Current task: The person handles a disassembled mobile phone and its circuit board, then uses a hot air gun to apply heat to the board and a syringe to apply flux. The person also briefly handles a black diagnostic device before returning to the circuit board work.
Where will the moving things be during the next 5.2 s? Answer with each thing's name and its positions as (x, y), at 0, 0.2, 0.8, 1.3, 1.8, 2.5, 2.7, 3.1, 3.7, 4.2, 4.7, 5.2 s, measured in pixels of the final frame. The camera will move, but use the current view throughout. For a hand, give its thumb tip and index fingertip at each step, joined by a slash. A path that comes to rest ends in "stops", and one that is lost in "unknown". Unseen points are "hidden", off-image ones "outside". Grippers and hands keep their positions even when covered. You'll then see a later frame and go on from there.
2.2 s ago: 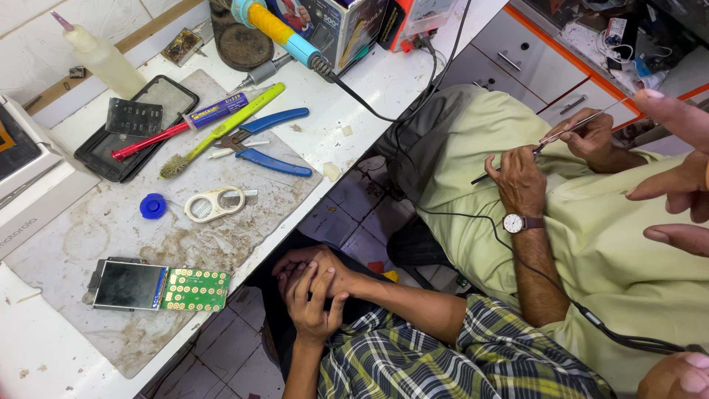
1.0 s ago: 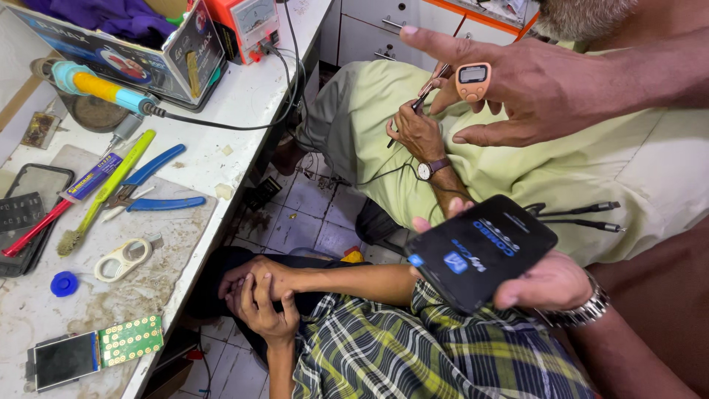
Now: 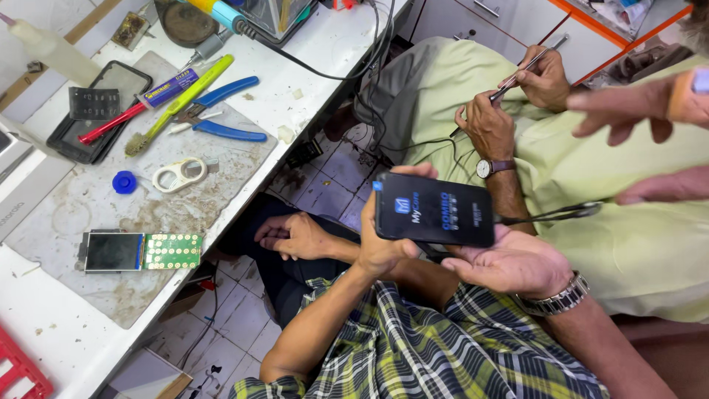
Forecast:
black smartphone with brown case: (434, 209) (364, 200) (336, 193) (327, 207) (329, 212) (321, 209) (320, 208) (315, 206) (321, 208) (305, 230) (307, 230) (312, 229)
black multi-head USB cable: (548, 215) (548, 215) (450, 218) (392, 219) (382, 222) (374, 229) (370, 224) (362, 215) (373, 240) hidden hidden hidden
left hand: (409, 253)/(411, 167) (322, 233)/(350, 156) (292, 182)/(343, 157) (280, 198)/(335, 167) (279, 205)/(342, 175) (265, 206)/(323, 177) (267, 203)/(329, 179) (263, 206)/(324, 174) (269, 203)/(334, 171) (289, 213)/(308, 219) (288, 214)/(308, 217) (277, 196)/(316, 195)
right hand: (457, 260)/(434, 214) (361, 275)/(349, 242) (367, 308)/(343, 290) (378, 217)/(379, 208) (378, 227)/(374, 219) (356, 228)/(355, 233) (360, 219)/(358, 235) (359, 217)/(356, 231) (364, 229)/(359, 230) (326, 276)/(324, 254) (328, 282)/(327, 256) (330, 271)/(335, 243)

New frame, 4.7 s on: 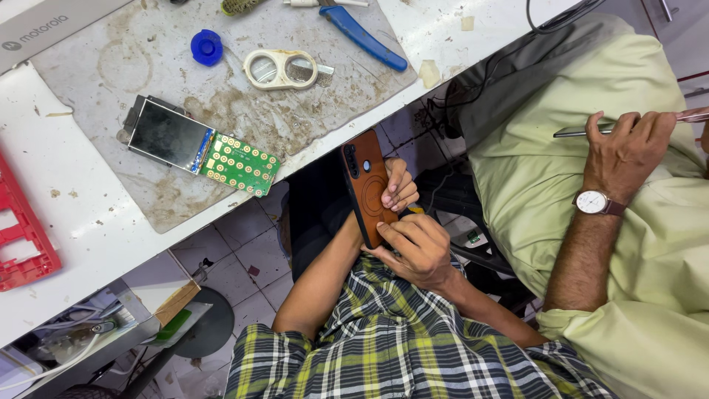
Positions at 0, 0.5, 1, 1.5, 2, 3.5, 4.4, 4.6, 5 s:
black smartphone with brown case: (369, 188) (375, 188) (397, 165) stops
left hand: (372, 171)/(392, 184) (356, 138)/(404, 158) (345, 141)/(410, 123) (353, 148)/(414, 125) (354, 149)/(414, 128) (358, 151)/(413, 128) (351, 147)/(401, 123) (352, 147)/(401, 123) (365, 146)/(411, 127)
right hand: (369, 250)/(381, 225) (379, 243)/(397, 217) (435, 193)/(423, 200) (426, 207)/(423, 213) stops

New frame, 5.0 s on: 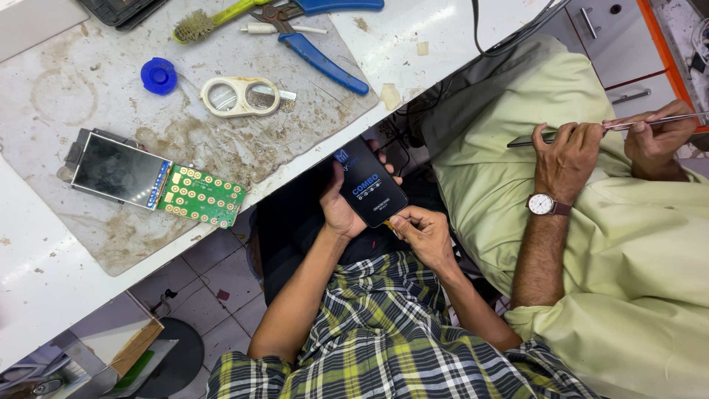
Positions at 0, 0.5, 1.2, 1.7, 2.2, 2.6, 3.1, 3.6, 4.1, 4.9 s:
black smartphone with brown case: (368, 183) (367, 182) (368, 184) (360, 186) (363, 273) (346, 269) stops
black multi-head USB cable: (389, 224) (388, 223) (390, 224) (387, 222) (434, 173) (380, 181) (341, 216) (303, 201) (283, 213) (273, 208)
left hand: (332, 163)/(375, 143) (332, 164)/(373, 144) (330, 167)/(371, 143) (317, 165)/(354, 140) (371, 273)/(364, 244) (366, 241)/(352, 208) (346, 206)/(351, 215) (256, 227)/(225, 204) (244, 213)/(218, 191) (237, 211)/(219, 192)
right hand: (392, 218)/(390, 222) (393, 218)/(390, 222) (394, 215)/(392, 219) (397, 219)/(391, 214) (443, 168)/(431, 164) (420, 164)/(410, 156) (352, 223)/(341, 220) (305, 205)/(312, 190) (283, 206)/(281, 203) (274, 206)/(274, 196)

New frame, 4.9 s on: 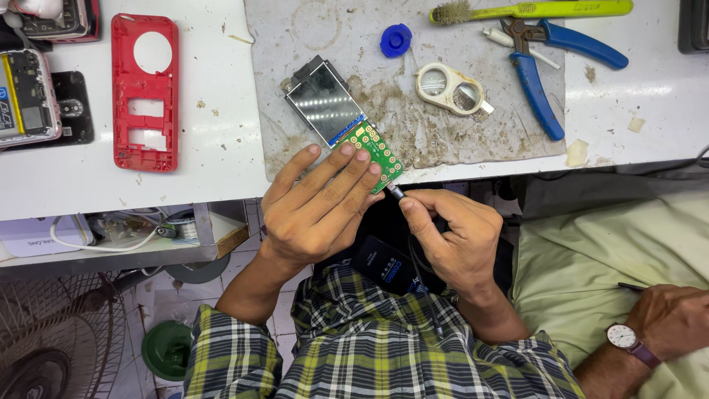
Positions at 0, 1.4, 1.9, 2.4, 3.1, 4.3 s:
green phone circuit board with screen: (345, 127) (338, 127) (347, 129) (359, 127) outside hidden
black multi-head USB cable: (402, 201) (399, 196) (417, 214) (453, 199) outside hidden
left hand: (376, 188)/(376, 166) (371, 180)/(373, 162) (338, 164)/(349, 123) (318, 125)/(339, 103) outside/(405, 380) unknown
right hand: (405, 200)/(409, 191) (394, 199)/(402, 193) (403, 222)/(419, 202) (451, 208)/(454, 186) outside outside

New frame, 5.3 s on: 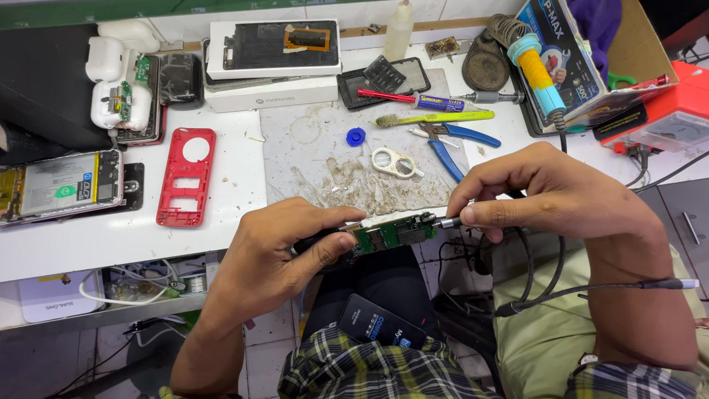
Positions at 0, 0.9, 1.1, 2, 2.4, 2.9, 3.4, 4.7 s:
green phone circuit board with screen: (371, 237) (330, 183) (334, 193) (329, 200) (328, 197) (334, 190) (327, 188) (337, 188)
black multi-head USB cable: (471, 222) (382, 220) (376, 238) (373, 243) (379, 249) hidden hidden hidden
left hand: (350, 244)/(358, 213) (308, 182)/(324, 171) (311, 209)/(327, 190) (352, 247)/(347, 219) (351, 245)/(346, 217) (337, 241)/(329, 220) (291, 209)/(291, 182) (331, 149)/(327, 129)
right hand: (474, 219)/(455, 215) (384, 234)/(388, 219) (380, 249)/(384, 234) (373, 255)/(373, 231) (381, 267)/(379, 232) (473, 239)/(485, 236) (325, 206)/(332, 169) (365, 236)/(362, 198)

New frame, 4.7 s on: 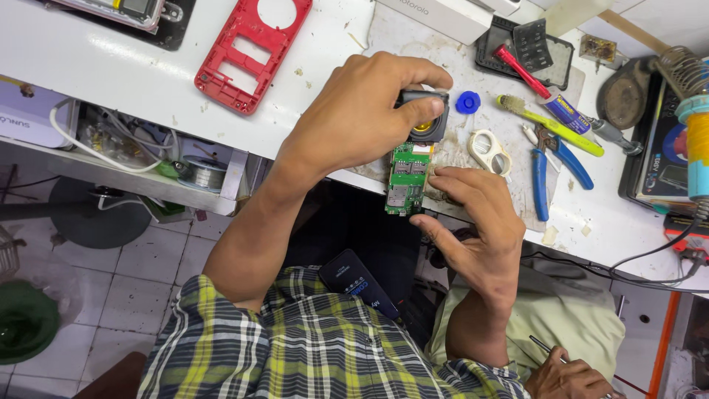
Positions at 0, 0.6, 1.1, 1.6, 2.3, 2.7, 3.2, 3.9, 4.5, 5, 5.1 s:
green phone circuit board with screen: (414, 153) (403, 156) (405, 148) (405, 148) (414, 143) (407, 135) (402, 141) (400, 140) stops
left hand: (438, 107)/(443, 79) (425, 106)/(436, 76) (383, 184)/(385, 158) (368, 184)/(371, 167) (389, 146)/(412, 111) (387, 127)/(400, 105) (380, 163)/(394, 140) (391, 217)/(394, 191) (387, 219)/(391, 187) (383, 215)/(381, 194) (383, 215)/(380, 195)
right hand: (412, 217)/(436, 179) (396, 221)/(414, 193) (391, 221)/(412, 200) (388, 221)/(410, 198) (413, 204)/(435, 181) (401, 201)/(423, 177) (392, 210)/(413, 191) (439, 166)/(445, 158) (448, 169)/(451, 170) (469, 262)/(473, 253) (465, 262)/(469, 252)

